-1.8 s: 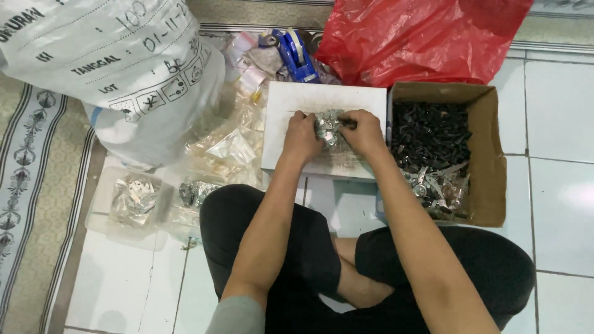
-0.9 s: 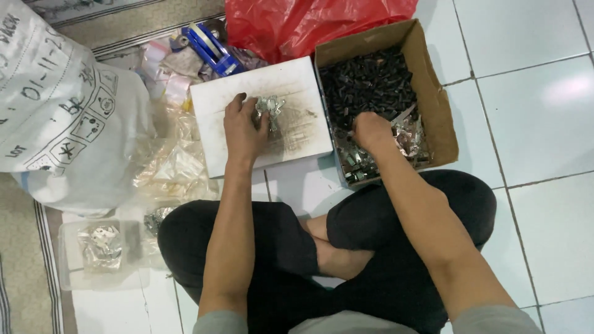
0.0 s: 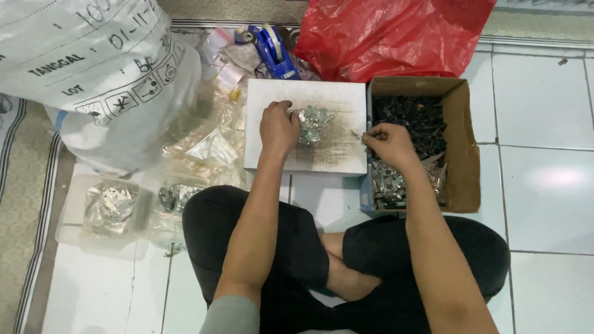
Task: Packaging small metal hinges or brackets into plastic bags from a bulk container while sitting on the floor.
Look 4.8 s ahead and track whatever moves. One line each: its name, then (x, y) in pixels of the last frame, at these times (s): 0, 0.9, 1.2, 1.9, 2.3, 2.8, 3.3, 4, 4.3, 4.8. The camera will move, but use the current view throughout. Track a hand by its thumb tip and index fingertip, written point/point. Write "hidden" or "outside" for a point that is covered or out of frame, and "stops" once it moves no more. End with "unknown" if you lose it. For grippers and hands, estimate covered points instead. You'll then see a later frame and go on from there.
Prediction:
small metal hinge: (359, 136) (325, 120) hidden hidden hidden hidden hidden hidden hidden hidden
few small metal hinges: hidden hidden hidden hidden hidden hidden hidden (417, 172) (422, 176) (365, 143)
left hand: (292, 115)/(289, 106) (294, 113)/(292, 104) (294, 115)/(292, 106) (298, 128)/(294, 109) (294, 140)/(295, 130) (310, 124)/(309, 113) (317, 134)/(317, 125) (414, 170)/(413, 160) (421, 174)/(416, 166) (310, 141)/(303, 128)
right hand: (363, 136)/(366, 134) (323, 123)/(327, 122) (328, 113)/(333, 113) (400, 153)/(402, 149) (335, 129)/(338, 118) (415, 168)/(418, 162) (393, 176)/(391, 169) (422, 172)/(422, 167) (425, 168)/(422, 165) (364, 141)/(362, 134)

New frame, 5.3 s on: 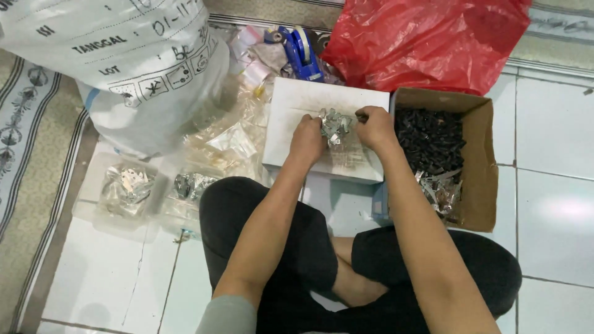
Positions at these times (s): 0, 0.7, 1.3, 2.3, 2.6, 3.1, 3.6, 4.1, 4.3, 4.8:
small clear plastic bag: hidden hidden hidden hidden hidden (226, 125) (214, 127) (214, 130) (294, 157) (335, 161)
left hand: (320, 138)/(319, 128) (306, 151)/(307, 133) (259, 155)/(262, 147) (213, 124)/(212, 115) (219, 135)/(221, 123) (228, 155)/(229, 148) (221, 146)/(220, 148) (211, 126)/(208, 119) (299, 143)/(289, 138) (333, 165)/(324, 161)
right hand: (361, 122)/(357, 111) (353, 157)/(356, 140) (318, 199)/(342, 165) (314, 197)/(339, 159) (314, 199)/(339, 158) (315, 199)/(339, 158) (318, 198)/(340, 159) (324, 196)/(333, 166) (295, 172)/(303, 157) (345, 158)/(346, 152)

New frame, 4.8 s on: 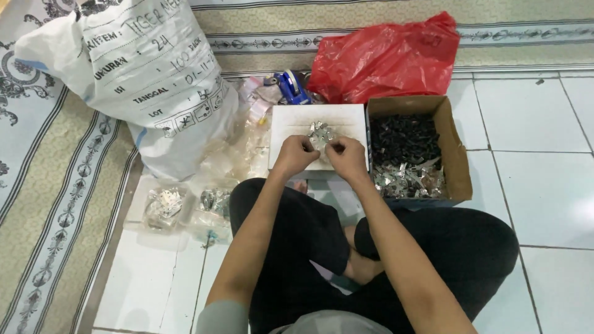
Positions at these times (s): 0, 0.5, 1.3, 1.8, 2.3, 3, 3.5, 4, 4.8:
small clear plastic bag: (321, 150) (317, 135) (286, 119) (290, 123) (298, 125) (300, 123) (288, 118) (289, 120) (297, 123)
few small metal hinges: hidden hidden (320, 137) (323, 131) (311, 114) (299, 109) hidden hidden hidden
left hand: (319, 154)/(313, 152) (322, 140)/(316, 120) (297, 121)/(285, 106) (301, 123)/(290, 109) (307, 130)/(298, 113) (309, 125)/(300, 109) (299, 119)/(289, 105) (302, 120)/(292, 106) (307, 124)/(299, 111)
right hand: (328, 146)/(328, 143) (325, 124)/(326, 128) (317, 143)/(319, 128) (324, 136)/(325, 130) (316, 116)/(317, 109) (298, 109)/(299, 103) (319, 117)/(324, 106) (318, 140)/(315, 135) (322, 92)/(320, 86)

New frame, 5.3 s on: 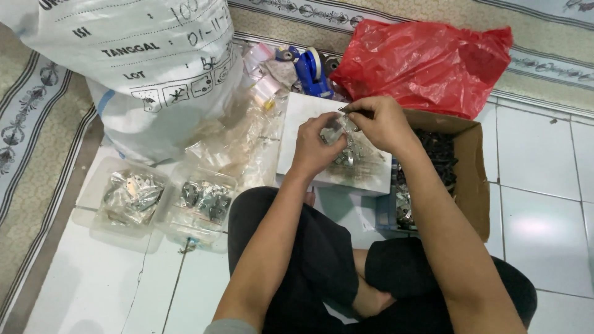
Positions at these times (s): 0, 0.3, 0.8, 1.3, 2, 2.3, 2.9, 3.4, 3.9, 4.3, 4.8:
small clear plastic bag: (333, 131) (334, 130) (339, 133) (315, 120) (320, 122) (322, 125) (328, 134) (332, 134) (333, 133) (332, 133) (322, 125)
few small metal hinges: hidden hidden hidden hidden (341, 153) (342, 144) (363, 117) (344, 125) (342, 120) hidden hidden
left hand: (345, 138)/(339, 118) (345, 138)/(336, 118) (351, 141)/(344, 122) (328, 123)/(318, 105) (333, 125)/(325, 109) (336, 128)/(327, 112) (341, 138)/(334, 120) (342, 141)/(335, 120) (343, 142)/(336, 120) (344, 140)/(335, 119) (340, 127)/(325, 112)
right hand: (351, 114)/(345, 106) (353, 115)/(349, 106) (358, 122)/(352, 103) (332, 136)/(343, 111) (338, 164)/(337, 142) (345, 155)/(339, 146) (365, 116)/(365, 107) (346, 128)/(342, 119) (347, 121)/(341, 108) (347, 129)/(343, 120) (345, 169)/(369, 148)

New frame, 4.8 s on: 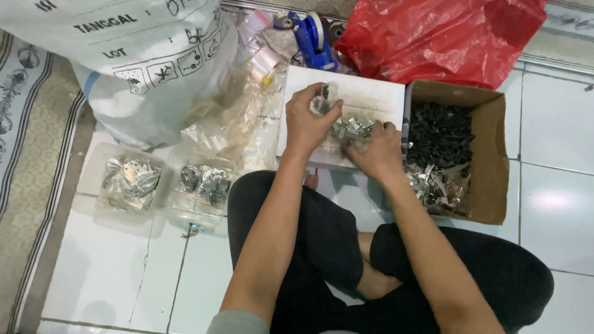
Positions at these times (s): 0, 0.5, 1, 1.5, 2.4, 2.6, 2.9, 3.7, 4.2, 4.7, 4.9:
small clear plastic bag: (322, 102) (320, 101) (326, 110) (328, 110) (324, 107) (324, 107) (328, 109) stops
few small metal hinges: hidden hidden (363, 103) (337, 101) hidden hidden hidden hidden hidden hidden hidden
few small metal hinges: hidden hidden hidden hidden hidden hidden (364, 103) (341, 93) (340, 100) (362, 97) (346, 104)
left hand: (342, 104)/(325, 87) (339, 103)/(324, 87) (344, 115)/(329, 96) (343, 116)/(331, 94) (343, 109)/(327, 93) (344, 110)/(328, 94) (345, 114)/(330, 95) (342, 119)/(330, 98) (340, 118)/(330, 99) (343, 116)/(330, 97) (345, 120)/(333, 99)
right hand: (348, 149)/(376, 124) (340, 122)/(345, 113) (359, 104)/(361, 90) (338, 94)/(336, 83) (356, 134)/(345, 128) (356, 127)/(346, 120) (360, 107)/(360, 92) (339, 98)/(345, 81) (339, 102)/(344, 89) (353, 94)/(355, 84) (345, 105)/(344, 97)

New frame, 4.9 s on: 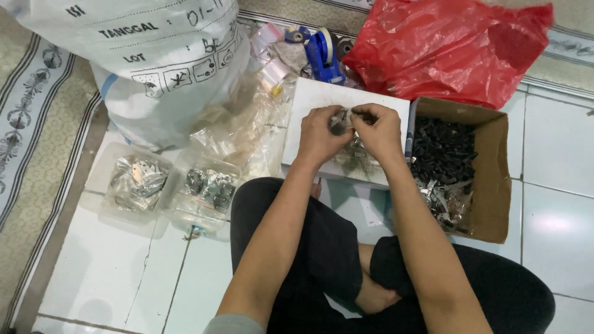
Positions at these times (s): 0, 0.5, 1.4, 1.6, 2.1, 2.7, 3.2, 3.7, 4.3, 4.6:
few small metal hinges: hidden hidden (351, 136) (352, 131) (355, 104) (338, 116) (345, 111) (353, 112) (345, 110) hidden
left hand: (353, 131)/(342, 111) (329, 109)/(330, 105) (330, 108)/(331, 106) (333, 108)/(333, 106) (333, 108)/(336, 101) (329, 110)/(335, 101) (334, 110)/(339, 106) (334, 112)/(337, 105) (334, 112)/(335, 107) (329, 110)/(330, 106)
right hand: (353, 117)/(352, 109) (350, 124)/(351, 116) (361, 147)/(348, 139) (358, 137)/(350, 128) (352, 109)/(356, 94) (342, 123)/(335, 113) (349, 122)/(344, 108) (350, 123)/(346, 108) (346, 119)/(345, 98) (360, 112)/(356, 99)

